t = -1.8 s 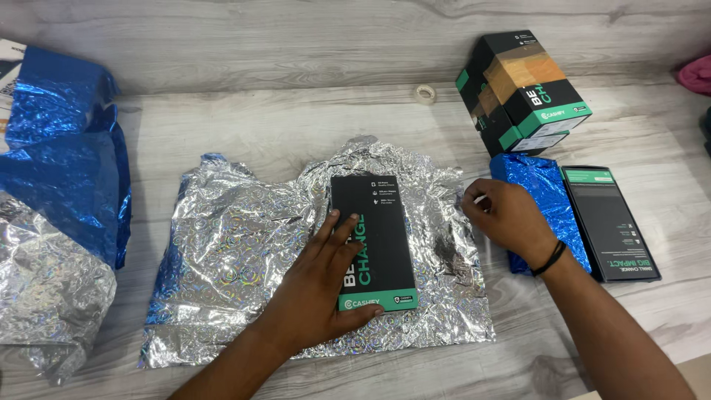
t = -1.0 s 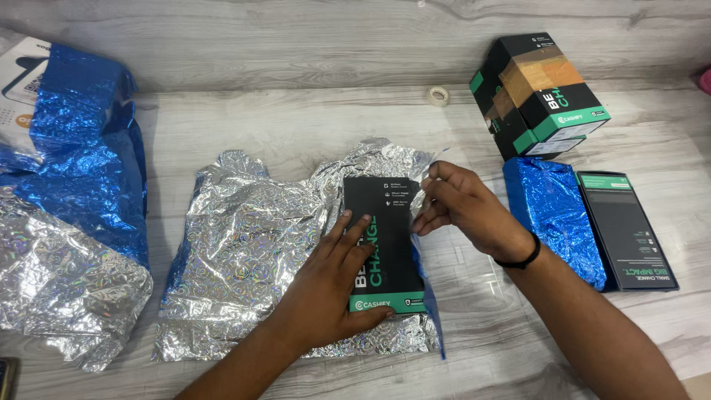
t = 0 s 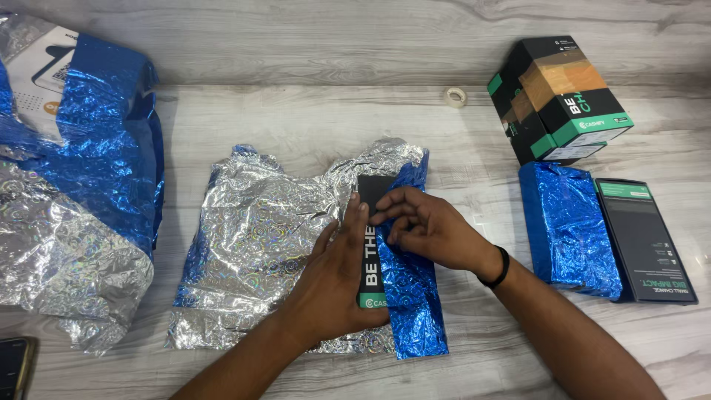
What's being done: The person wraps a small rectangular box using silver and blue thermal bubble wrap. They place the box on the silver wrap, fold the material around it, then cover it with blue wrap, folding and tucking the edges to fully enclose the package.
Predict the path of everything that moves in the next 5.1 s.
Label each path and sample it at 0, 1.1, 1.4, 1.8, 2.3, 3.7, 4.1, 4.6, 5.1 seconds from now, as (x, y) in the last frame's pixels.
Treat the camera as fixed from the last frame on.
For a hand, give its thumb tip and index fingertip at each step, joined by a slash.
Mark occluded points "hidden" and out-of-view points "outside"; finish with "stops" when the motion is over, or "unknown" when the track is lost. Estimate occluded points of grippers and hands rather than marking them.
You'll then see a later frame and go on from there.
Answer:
left hand: (388, 313)/(361, 204) (389, 314)/(363, 204) (390, 322)/(366, 205) (368, 282)/(363, 204) (382, 292)/(368, 212) (379, 295)/(348, 200) (370, 282)/(346, 201) (349, 284)/(349, 206) (350, 288)/(355, 214)
right hand: (397, 238)/(382, 207) (410, 264)/(390, 216) (401, 274)/(379, 215) (404, 303)/(374, 213) (429, 300)/(387, 213) (404, 312)/(366, 224) (370, 280)/(351, 229) (371, 285)/(357, 231) (370, 288)/(360, 231)

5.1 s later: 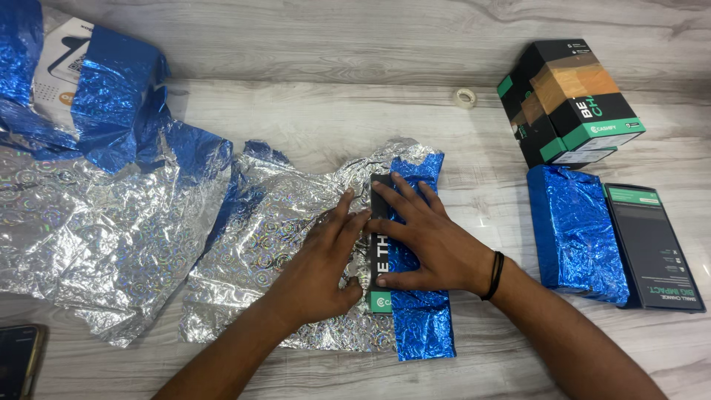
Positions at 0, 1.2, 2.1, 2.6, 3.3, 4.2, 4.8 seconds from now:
silver and blue foil wrapping sheet: (315, 253) (321, 251) (320, 252) (320, 249) (322, 251) (320, 256) (327, 270)
left hand: (358, 285)/(364, 211) (361, 291)/(405, 247) (361, 291)/(405, 246) (363, 292)/(405, 247) (360, 293)/(401, 246) (359, 294)/(391, 250) (250, 278)/(225, 254)
right hand: (378, 286)/(368, 228) (444, 158)/(436, 153) (421, 159)/(426, 133) (418, 198)/(413, 173) (423, 297)/(384, 223) (412, 329)/(385, 227) (392, 325)/(373, 226)

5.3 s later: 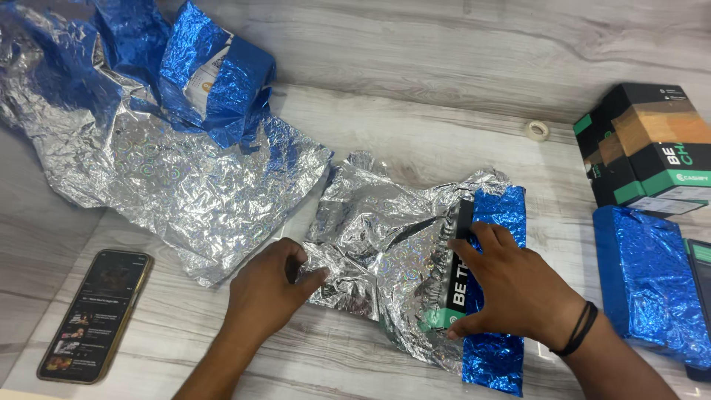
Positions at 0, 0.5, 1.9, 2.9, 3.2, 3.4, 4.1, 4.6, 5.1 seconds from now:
silver and blue foil wrapping sheet: (405, 267) (424, 276) (403, 272) (398, 260) (396, 267) (406, 267) (491, 270) (504, 278) (499, 280)
left hand: (324, 274)/(298, 266) (352, 275)/(350, 232) (347, 238)/(331, 229) (321, 219)/(330, 164) (323, 226)/(329, 167) (353, 220)/(364, 152) (572, 236)/(585, 157) (597, 269)/(604, 204) (584, 281)/(586, 220)
right hand: (454, 335)/(452, 238) (458, 338)/(453, 240) (479, 290)/(449, 236) (479, 285)/(450, 235) (480, 287)/(449, 235) (479, 289)/(448, 237) (487, 290)/(476, 271) (544, 257)/(518, 247) (529, 302)/(521, 297)

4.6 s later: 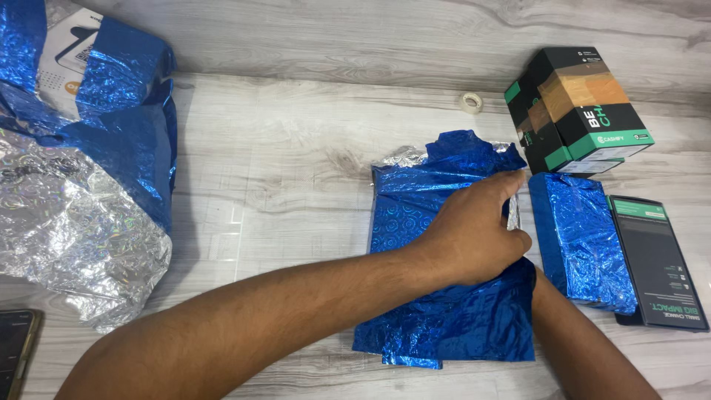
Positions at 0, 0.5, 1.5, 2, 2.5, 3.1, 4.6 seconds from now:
silver and blue foil wrapping sheet: (444, 253) (442, 255) (425, 260) (431, 268) (418, 273) (403, 272) (399, 258)
left hand: (520, 235)/(521, 171) (512, 246)/(508, 187) (474, 204)/(473, 161) (380, 202)/(385, 178) (310, 255)/(306, 247) (295, 231)/(291, 229) (316, 258)/(287, 196)
right hand: (479, 225)/(456, 219) (473, 268)/(466, 265) (522, 186)/(459, 209) (453, 228)/(443, 228) (452, 229)/(437, 225) (435, 226)/(435, 188) (442, 222)/(422, 206)

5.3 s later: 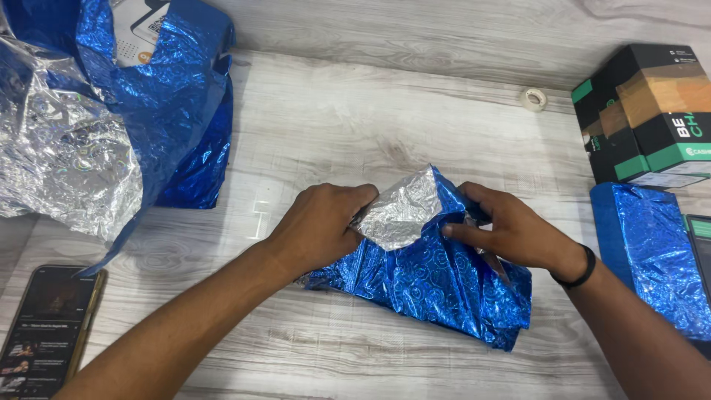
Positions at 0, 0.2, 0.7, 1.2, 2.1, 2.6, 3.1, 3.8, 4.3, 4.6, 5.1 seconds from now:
silver and blue foil wrapping sheet: (420, 261) (419, 257) (410, 247) (415, 242) (409, 241) (401, 242) (405, 246) (401, 245) (399, 246) (390, 247) (393, 247)
left hand: (357, 231)/(366, 213) (356, 229)/(366, 212) (357, 230)/(364, 213) (347, 231)/(341, 219) (350, 211)/(318, 211) (351, 211)/(326, 203) (347, 210)/(327, 180) (345, 209)/(329, 183) (334, 193)/(288, 139) (398, 318)/(390, 236) (375, 325)/(366, 228)
right hand: (449, 236)/(452, 210) (449, 273)/(479, 183) (462, 274)/(500, 208) (471, 237)/(485, 246) (473, 233)/(487, 235) (474, 233)/(485, 239) (476, 231)/(491, 213) (426, 300)/(414, 250) (386, 323)/(372, 252) (389, 323)/(381, 250) (410, 327)/(406, 236)

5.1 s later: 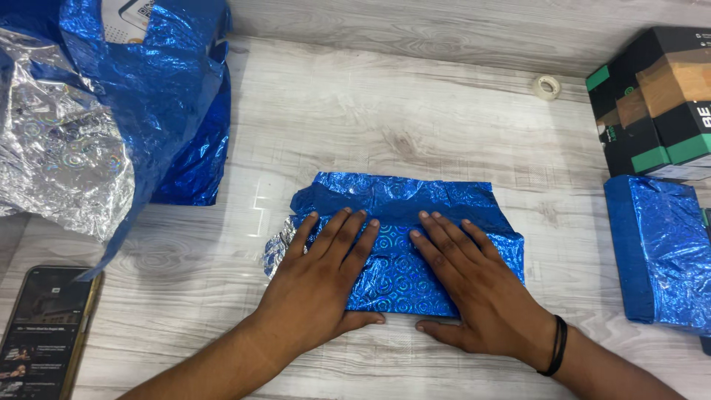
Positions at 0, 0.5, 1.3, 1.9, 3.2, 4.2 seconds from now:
silver and blue foil wrapping sheet: (400, 244) (399, 247) (400, 252) (401, 271) (409, 332) (388, 317)
left hand: (382, 324)/(373, 225) (377, 322)/(371, 225) (378, 323)/(371, 230) (360, 322)/(373, 249) (367, 381)/(375, 362) (356, 387)/(368, 376)
right hand: (418, 326)/(415, 233) (459, 327)/(454, 218) (436, 329)/(437, 228) (428, 326)/(447, 246) (443, 389)/(460, 359) (438, 335)/(449, 320)

